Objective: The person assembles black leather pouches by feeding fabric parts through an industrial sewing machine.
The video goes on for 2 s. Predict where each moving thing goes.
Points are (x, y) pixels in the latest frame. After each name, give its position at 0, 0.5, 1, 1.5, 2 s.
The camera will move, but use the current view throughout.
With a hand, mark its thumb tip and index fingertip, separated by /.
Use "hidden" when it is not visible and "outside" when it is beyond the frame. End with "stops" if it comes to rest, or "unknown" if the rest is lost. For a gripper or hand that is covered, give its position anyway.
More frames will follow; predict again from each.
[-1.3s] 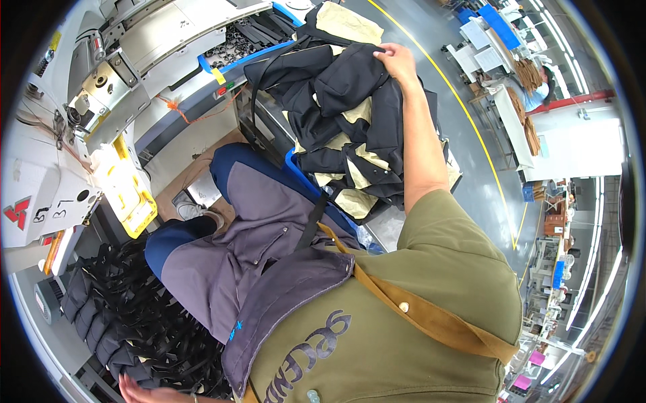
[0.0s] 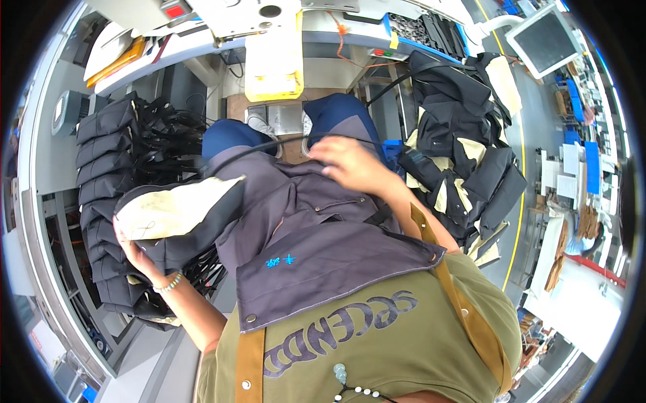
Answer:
black pouch with cream lining and strap: (182, 222) (270, 206) (278, 199) (282, 205) (304, 178)
left hand: (126, 230)/(127, 212) (281, 155)/(267, 171) (275, 144)/(264, 163) (311, 156)/(290, 161) (286, 122)/(285, 146)
right hand: (327, 170)/(315, 156) (281, 152)/(270, 159) (293, 166)/(295, 175) (283, 182)/(280, 184) (312, 137)/(311, 145)

